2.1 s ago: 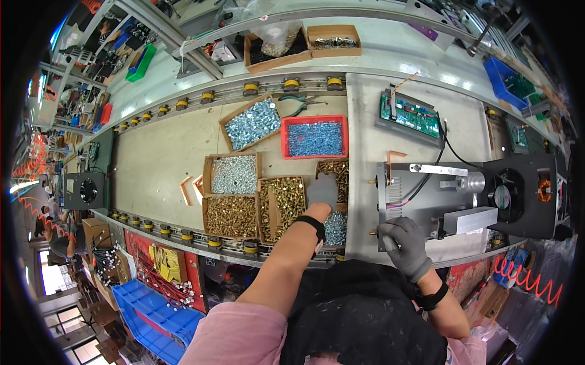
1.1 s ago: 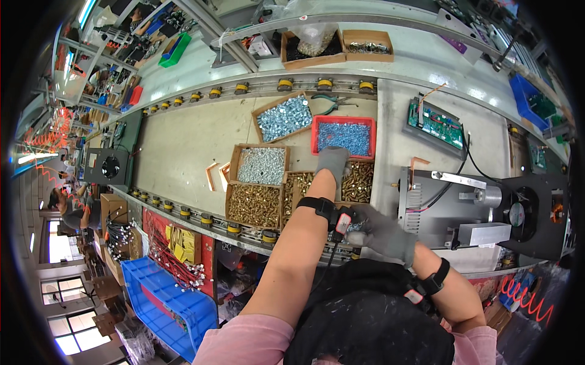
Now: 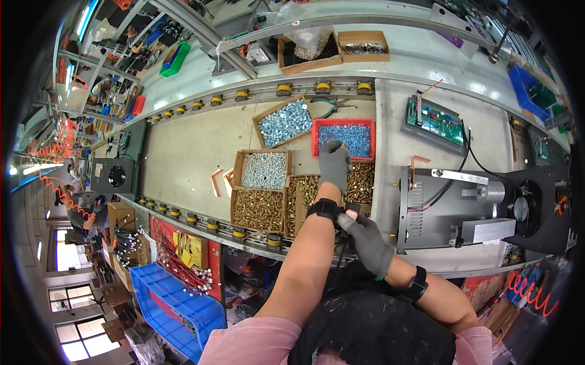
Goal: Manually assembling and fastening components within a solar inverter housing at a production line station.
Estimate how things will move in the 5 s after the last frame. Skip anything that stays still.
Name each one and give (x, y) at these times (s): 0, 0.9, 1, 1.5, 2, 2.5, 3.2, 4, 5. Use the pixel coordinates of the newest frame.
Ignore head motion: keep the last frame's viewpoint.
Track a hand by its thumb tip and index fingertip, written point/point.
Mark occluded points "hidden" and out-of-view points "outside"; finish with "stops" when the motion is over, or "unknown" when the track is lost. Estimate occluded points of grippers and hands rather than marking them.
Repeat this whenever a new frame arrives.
brass bolt: hidden (351, 149) (335, 144) (342, 144) (396, 184) (413, 172) (365, 122) (431, 180) (444, 171)
left hand: (342, 146)/(339, 141) (348, 152)/(343, 148) (343, 146)/(339, 142) (344, 146)/(341, 142) (396, 188)/(400, 178) (409, 176)/(413, 168) (366, 125)/(362, 115) (422, 177)/(424, 170) (384, 159)/(385, 154)
right hand: (341, 216)/(335, 222) (346, 215)/(341, 223) (345, 218)/(341, 226) (349, 220)/(346, 229) (401, 188)/(404, 178) (418, 176)/(420, 168) (339, 232)/(339, 244) (438, 176)/(433, 175) (440, 175)/(441, 167)

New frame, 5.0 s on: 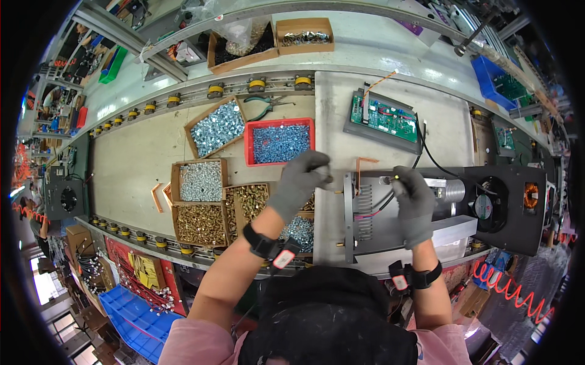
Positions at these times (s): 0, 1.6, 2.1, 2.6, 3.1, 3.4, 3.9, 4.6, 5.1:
L-shaped copper bracket: (363, 160) (373, 195) (372, 200) (380, 203) (372, 199) (375, 192) (382, 180) (376, 181) (378, 178)
brass bolt: (396, 178) (391, 195) (386, 199) (385, 198) (385, 198) (383, 192) (389, 180) hidden hidden
left hand: (325, 167)/(327, 160) (363, 199)/(362, 185) (363, 204)/(367, 188) (372, 208)/(381, 196) (374, 206)/(362, 191) (374, 196)/(358, 187) (382, 177)/(357, 184) (379, 180)/(361, 181) (377, 181)/(364, 173)
right hand: (392, 182)/(392, 173) (390, 201)/(394, 191) (384, 203)/(385, 197) (380, 203)/(381, 198) (379, 204)/(381, 198) (410, 175)/(396, 191) (407, 173)/(395, 194) (390, 178)/(391, 192) (388, 177)/(390, 187)

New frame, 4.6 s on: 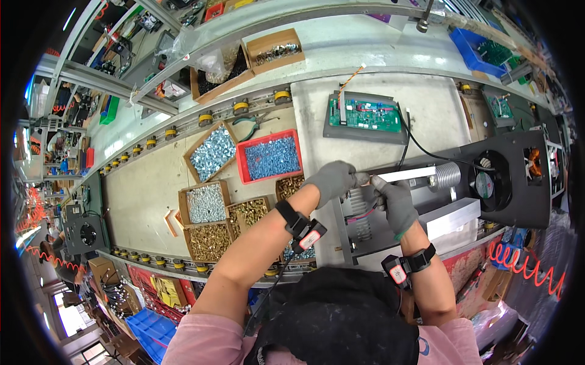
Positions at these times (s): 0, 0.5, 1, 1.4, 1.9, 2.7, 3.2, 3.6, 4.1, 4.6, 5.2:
brass bolt: hidden hidden (370, 173) (370, 177) (371, 177) (359, 181) stops
red pneumatic driver: (476, 278) (476, 278) (476, 278) (476, 278) (476, 278) (478, 274) (518, 263) (495, 246) (377, 168) (369, 171) (368, 174)
left hand: (367, 178)/(352, 182) (365, 179)/(353, 174) (363, 169)/(350, 168) (364, 177)/(351, 176) (363, 175)/(352, 176) (295, 186)/(292, 184) (296, 244)/(297, 242) (298, 237)/(303, 234) (371, 189)/(378, 187) (370, 180)/(378, 178) (370, 185)/(377, 180)
right hand: (375, 175)/(380, 188) (374, 174)/(379, 184) (389, 166)/(383, 185) (385, 168)/(383, 186) (385, 168)/(378, 184) (468, 277)/(477, 275) (529, 255)/(521, 249) (522, 248)/(511, 182) (406, 163)/(405, 126) (392, 175)/(397, 139) (384, 172)/(390, 142)

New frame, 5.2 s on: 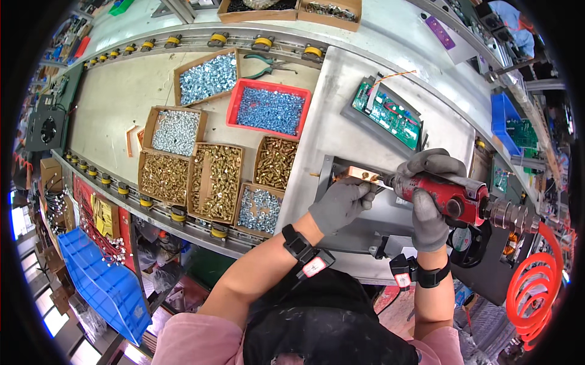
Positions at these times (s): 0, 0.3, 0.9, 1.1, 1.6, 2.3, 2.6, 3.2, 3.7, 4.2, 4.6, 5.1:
red pneumatic driver: (443, 197) (440, 194) (437, 204) (436, 206) (436, 206) (432, 209) (421, 210) (425, 201) (425, 317) (405, 302) (407, 305) (410, 312)
left hand: (366, 186)/(374, 184) (364, 187)/(373, 186) (361, 193)/(374, 186) (359, 193)/(372, 187) (353, 184)/(359, 186) (347, 185)/(358, 185) (348, 184)/(359, 186) (265, 211)/(270, 202) (304, 185)/(301, 166) (317, 145)/(319, 127) (317, 152)/(317, 137) (238, 180)/(239, 171)
right hand: (412, 188)/(433, 162) (401, 180)/(420, 167) (401, 189)/(418, 179) (399, 189)/(414, 180) (398, 191)/(414, 178) (392, 192)/(412, 177) (382, 191)/(394, 182) (392, 188)/(407, 169) (427, 316)/(441, 305) (400, 303)/(411, 303) (535, 270)/(540, 249) unknown

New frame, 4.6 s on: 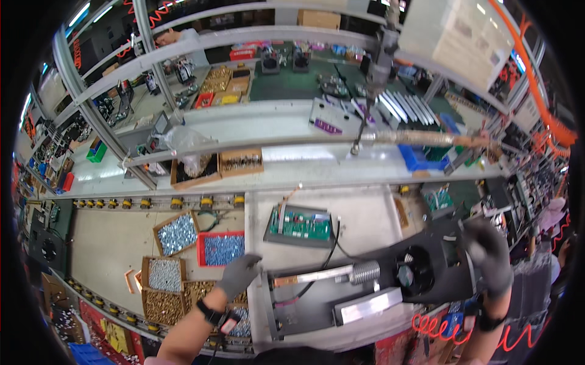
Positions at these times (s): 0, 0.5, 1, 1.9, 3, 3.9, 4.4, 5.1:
dark gray inverter housing with fan: (370, 287) (370, 287) (366, 290) (346, 281) (345, 290) (368, 289) (361, 312) (398, 288)
gray pneumatic wrench with long socket shaft: (379, 73) (377, 78) (390, 198) (358, 254) (428, 73) (357, 69) stops
left hand: (258, 268)/(258, 259) (216, 299)/(216, 294) (288, 295)/(273, 263) (291, 291)/(280, 273) (190, 295)/(181, 280) (259, 310)/(254, 304) (244, 297)/(239, 295) (340, 215)/(333, 215)
right hand: (464, 250)/(464, 230) (378, 60)/(375, 68) (419, 175)/(406, 167) (368, 236)/(364, 241) (424, 35)/(432, 33) (453, 213)/(458, 201) (461, 302)/(455, 295) (466, 330)/(459, 323)

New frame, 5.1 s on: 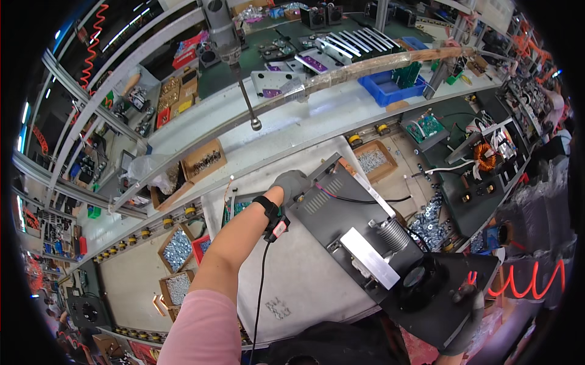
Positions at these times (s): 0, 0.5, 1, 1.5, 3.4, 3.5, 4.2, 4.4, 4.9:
dark gray inverter housing with fan: (388, 251) (336, 257) (305, 268) (271, 271) (234, 291) (234, 291) hidden hidden hidden
light gray conveyor pallet: (297, 242) (297, 242) (297, 242) (297, 242) (218, 297) (217, 298) hidden hidden hidden
left hand: (312, 181)/(307, 182) (297, 276)/(308, 262) (282, 334)/(291, 317) (265, 347)/(266, 330) outside outside outside outside outside
right hand: (480, 292)/(471, 283) (392, 326)/(395, 300) (384, 262)/(382, 261) (378, 232)/(375, 219) (291, 350)/(289, 347) (290, 352)/(288, 348) (227, 307)/(224, 300) (217, 337)/(213, 332) outside

